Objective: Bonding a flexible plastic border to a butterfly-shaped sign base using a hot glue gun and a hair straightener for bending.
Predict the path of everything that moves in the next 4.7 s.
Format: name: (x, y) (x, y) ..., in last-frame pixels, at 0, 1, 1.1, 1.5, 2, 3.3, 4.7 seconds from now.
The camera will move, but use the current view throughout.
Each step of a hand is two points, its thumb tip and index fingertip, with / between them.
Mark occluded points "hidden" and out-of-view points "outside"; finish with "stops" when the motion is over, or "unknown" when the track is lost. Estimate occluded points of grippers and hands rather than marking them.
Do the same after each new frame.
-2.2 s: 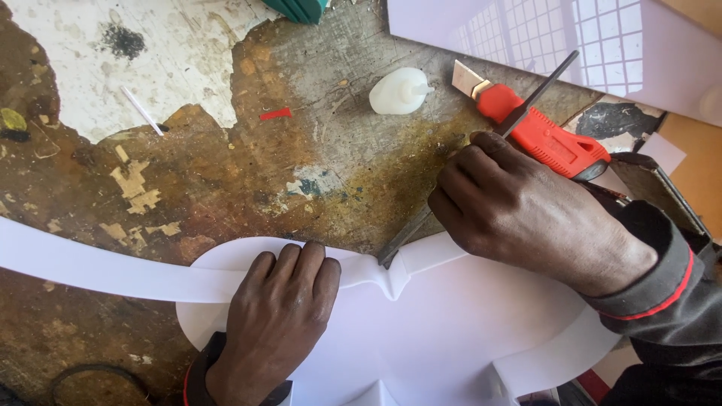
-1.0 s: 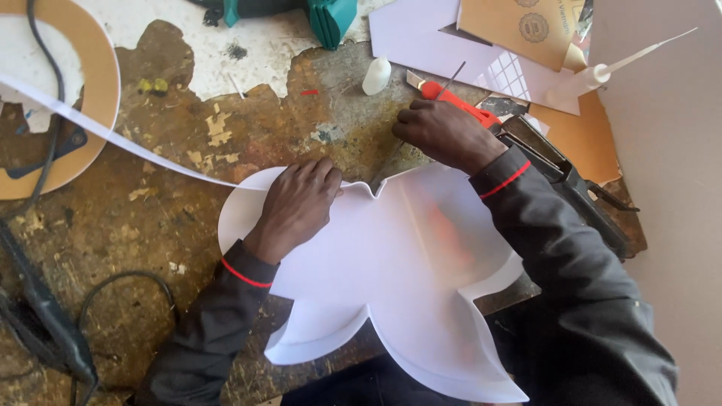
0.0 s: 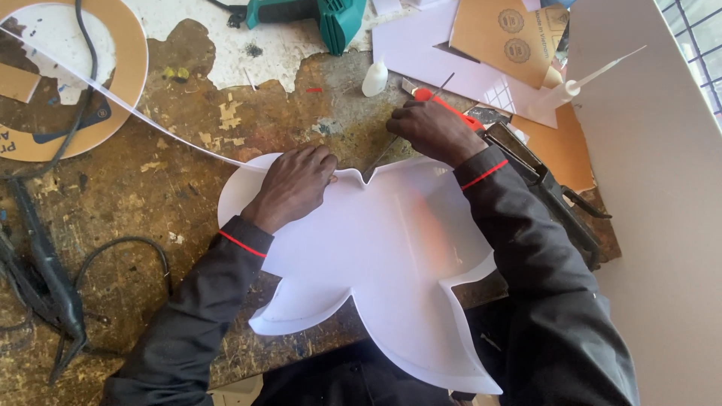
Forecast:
long white plastic border strip: (201, 148) (208, 151) (211, 152) (227, 151) (266, 139) (264, 133) (269, 139)
left hand: (328, 178)/(329, 174) (338, 176)/(337, 174) (338, 177)/(337, 175) (341, 174)/(348, 177) (344, 174)/(364, 172) (361, 173)/(365, 167) (358, 180)/(368, 171)

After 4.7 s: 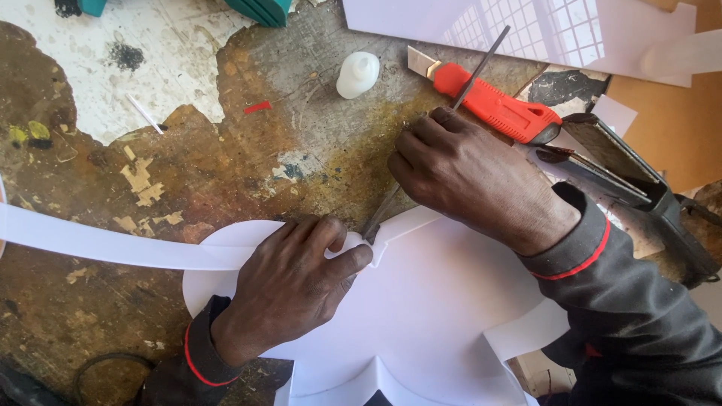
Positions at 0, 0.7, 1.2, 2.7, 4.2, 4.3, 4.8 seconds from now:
long white plastic border strip: (192, 257) (181, 253) (193, 249) (206, 234) (194, 237) stops
left hand: (349, 260)/(363, 252) (320, 259)/(336, 244) (318, 257)/(334, 246) (316, 255)/(322, 258) (313, 248)/(323, 259) stops

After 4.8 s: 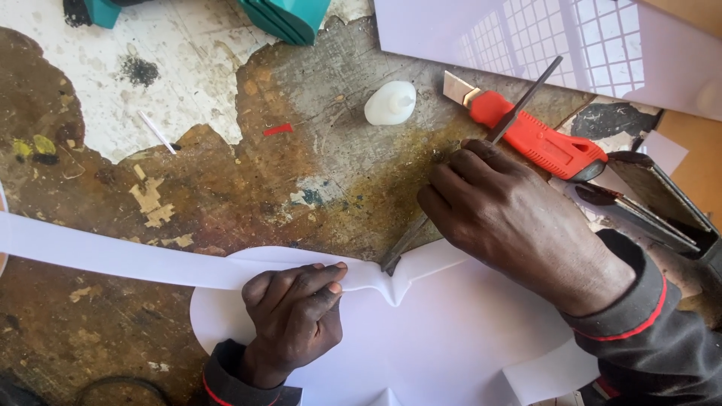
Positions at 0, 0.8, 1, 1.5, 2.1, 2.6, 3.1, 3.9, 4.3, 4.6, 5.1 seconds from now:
flat metal file: (469, 167) (470, 167) (470, 168) (468, 168) (469, 168) (474, 164) (476, 163) (475, 163) (456, 174) (465, 183) (465, 183)
long white plastic border strip: (201, 271) (203, 269) (203, 268) (193, 273) (207, 269) (210, 267) (218, 265) (202, 266) (194, 272) (162, 282) (177, 280)
left hand: (325, 284)/(336, 292) (333, 285)/(338, 294) (334, 285)/(337, 292) (329, 285)/(338, 296) (340, 288)/(339, 294) (339, 286)/(340, 290) (338, 285)/(342, 289) (337, 282)/(341, 288) (335, 288)/(338, 295) (326, 286)/(329, 307) (386, 301)/(375, 288)
right hand: (451, 181)/(456, 206) (453, 179)/(456, 207) (449, 180)/(456, 205) (445, 189)/(453, 206) (448, 185)/(455, 205) (449, 171)/(458, 204) (449, 170)/(461, 206) (456, 175)/(462, 199) (463, 176)/(436, 173) (422, 293)/(427, 258) (479, 279)/(488, 283)

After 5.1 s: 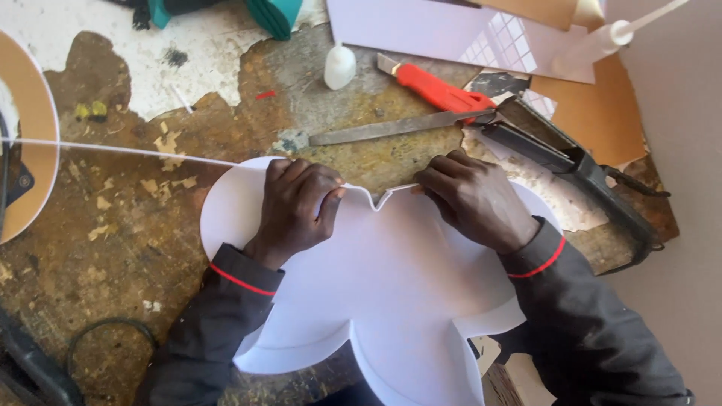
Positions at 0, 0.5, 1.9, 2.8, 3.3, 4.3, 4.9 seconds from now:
long white plastic border strip: (197, 159) (243, 147) (250, 154) (235, 148) (232, 150) (236, 154) (241, 155)
left hand: (345, 187)/(339, 186) (336, 183)/(334, 189) (335, 182)/(336, 192) (336, 178)/(335, 188) (338, 176)/(334, 184) (329, 183)/(333, 185) (333, 181)/(334, 181)
right hand: (419, 188)/(427, 191) (379, 211)/(386, 190) (382, 211)/(358, 144) (374, 195)/(357, 182) (369, 194)/(355, 182) (377, 206)/(377, 190) (375, 208)/(369, 184)

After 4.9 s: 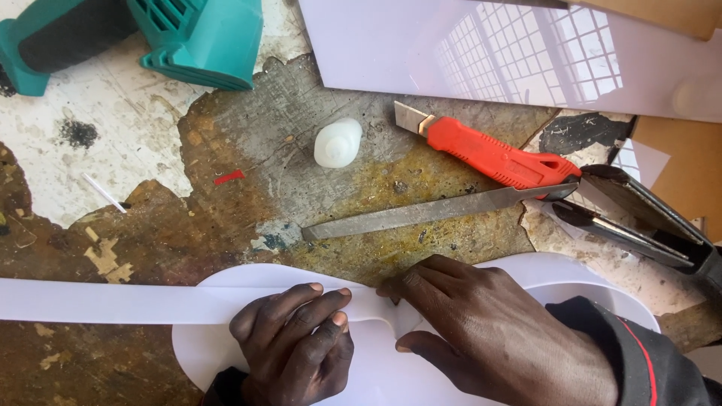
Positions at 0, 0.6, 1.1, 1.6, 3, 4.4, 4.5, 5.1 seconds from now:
long white plastic border strip: (197, 304) (218, 304) (182, 312) (89, 363) (65, 367) (162, 329) (176, 323) (180, 322)
left hand: (337, 317)/(338, 323) (339, 316)/(339, 320) (331, 316)/(333, 336) (322, 330)/(330, 350) (338, 320)/(332, 340) (352, 319)/(332, 331) (353, 320)/(332, 333) (355, 318)/(332, 338)
right hand: (397, 344)/(387, 301) (401, 346)/(373, 256) (399, 343)/(369, 263) (408, 321)/(362, 292) (350, 315)/(370, 329) (405, 328)/(401, 326) (403, 327)/(396, 324) (400, 343)/(383, 330)

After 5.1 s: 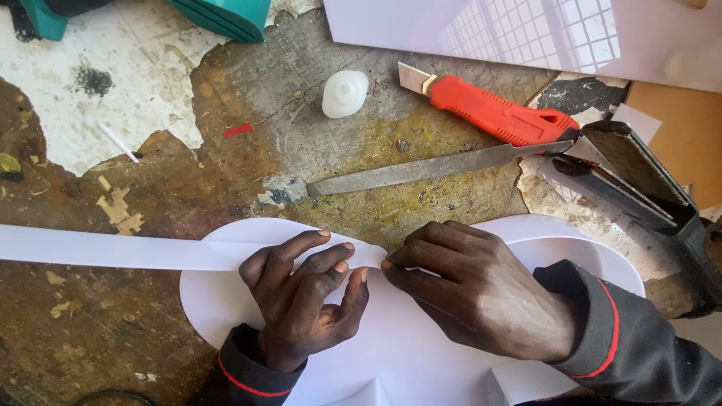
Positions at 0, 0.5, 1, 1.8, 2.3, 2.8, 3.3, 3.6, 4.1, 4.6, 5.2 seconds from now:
long white plastic border strip: (197, 255) (242, 217) (261, 201) (245, 210) (243, 207) (237, 221) (178, 253) (38, 383) outside outside outside
white butterfly-shaped sign base: (395, 347) (395, 347) (395, 347) (395, 347) (395, 347) (395, 347) (395, 347) (395, 347) (398, 346) (396, 405) outside
left hand: (360, 265)/(338, 283) (326, 264)/(340, 270) (332, 262)/(335, 270) (330, 264)/(333, 275) (326, 265)/(333, 268) (329, 267)/(333, 268) (331, 266)/(329, 277) (328, 278)/(334, 286) outside outside outside
right hand: (404, 282)/(388, 273) (434, 251)/(403, 208) (414, 290)/(391, 195) (412, 279)/(377, 203) (412, 265)/(390, 182) (443, 238)/(407, 175) (436, 228)/(390, 177) (427, 229)/(384, 197) (370, 313)/(345, 313) outside outside

